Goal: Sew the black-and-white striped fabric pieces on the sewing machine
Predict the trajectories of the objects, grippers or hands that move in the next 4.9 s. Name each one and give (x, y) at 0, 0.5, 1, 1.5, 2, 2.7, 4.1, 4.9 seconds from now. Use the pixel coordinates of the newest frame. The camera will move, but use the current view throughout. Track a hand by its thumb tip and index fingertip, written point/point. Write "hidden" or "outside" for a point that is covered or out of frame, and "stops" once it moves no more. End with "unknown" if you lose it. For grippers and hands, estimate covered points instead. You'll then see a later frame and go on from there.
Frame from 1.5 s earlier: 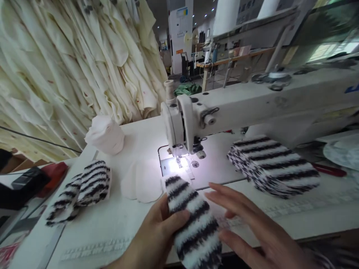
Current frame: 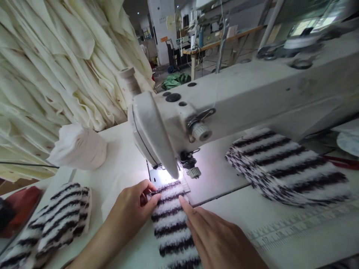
black-and-white striped fabric piece: (173, 226) (171, 219) (169, 207) (166, 207) (165, 210) (160, 181) (160, 194) (167, 191)
left hand: (156, 193)/(153, 194) (162, 213)/(174, 192) (160, 204)/(171, 184) (158, 216)/(160, 219) (164, 223)/(171, 218) (158, 196)/(168, 190) (156, 194)/(166, 187) (169, 204)/(173, 193)
right hand: (198, 223)/(178, 197) (197, 218)/(174, 197) (190, 205)/(170, 188) (191, 200)/(178, 206) (206, 242)/(176, 221) (189, 219)/(167, 198) (187, 201)/(168, 190) (219, 204)/(180, 188)

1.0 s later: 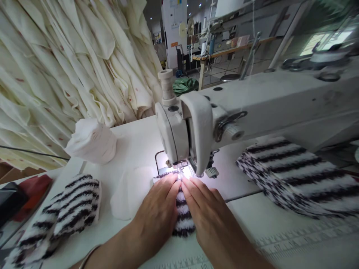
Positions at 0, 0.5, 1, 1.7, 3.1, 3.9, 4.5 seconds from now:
black-and-white striped fabric piece: (181, 205) (178, 205) (179, 207) (173, 179) (171, 192) (179, 190) (175, 189)
left hand: (171, 201)/(183, 183) (169, 212)/(172, 216) (177, 219)/(184, 215) (170, 194)/(180, 188) (167, 191)/(177, 186) (181, 202)/(185, 192) (179, 213)/(186, 211)
right hand: (203, 205)/(181, 187) (203, 200)/(190, 206) (220, 241)/(189, 219) (202, 217)/(179, 196) (199, 201)/(179, 189) (231, 207)/(192, 188) (245, 231)/(202, 200)

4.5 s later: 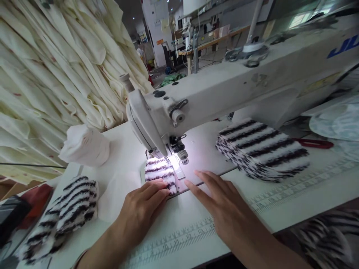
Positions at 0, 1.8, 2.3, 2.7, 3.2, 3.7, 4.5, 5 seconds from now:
black-and-white striped fabric piece: (160, 176) (149, 179) (152, 206) (159, 256) (159, 246) (128, 229) (36, 223) (50, 214)
white oval lining piece: (121, 193) (121, 193) (121, 193) (121, 193) (121, 193) (121, 193) (121, 193) (124, 208)
left hand: (164, 196)/(170, 193) (152, 190)/(157, 193) unknown
right hand: (219, 201)/(184, 183) (171, 208)/(169, 201) unknown

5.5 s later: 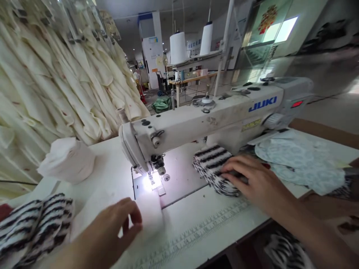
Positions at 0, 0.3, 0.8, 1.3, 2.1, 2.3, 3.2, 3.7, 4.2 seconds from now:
black-and-white striped fabric piece: (216, 163) (219, 165) (125, 249) (122, 212) (142, 217) (144, 217) (140, 201) (138, 205) (136, 206)
white oval lining piece: (148, 214) (150, 206) (150, 206) (150, 206) hidden hidden hidden hidden hidden
left hand: (137, 222)/(134, 226) (178, 212)/(189, 222) (137, 217)/(145, 209) (133, 199)/(132, 202) (141, 192)/(138, 197) (139, 191)/(137, 193) (141, 199)/(148, 185) (135, 214)/(137, 218) (139, 216)/(146, 211)
right hand: (223, 168)/(222, 173) (223, 166)/(222, 172) (155, 237)/(150, 214) (149, 216)/(145, 212) (160, 222)/(150, 202) (161, 220)/(152, 200) (164, 203)/(150, 191) (162, 195)/(156, 204) (171, 222)/(152, 213)

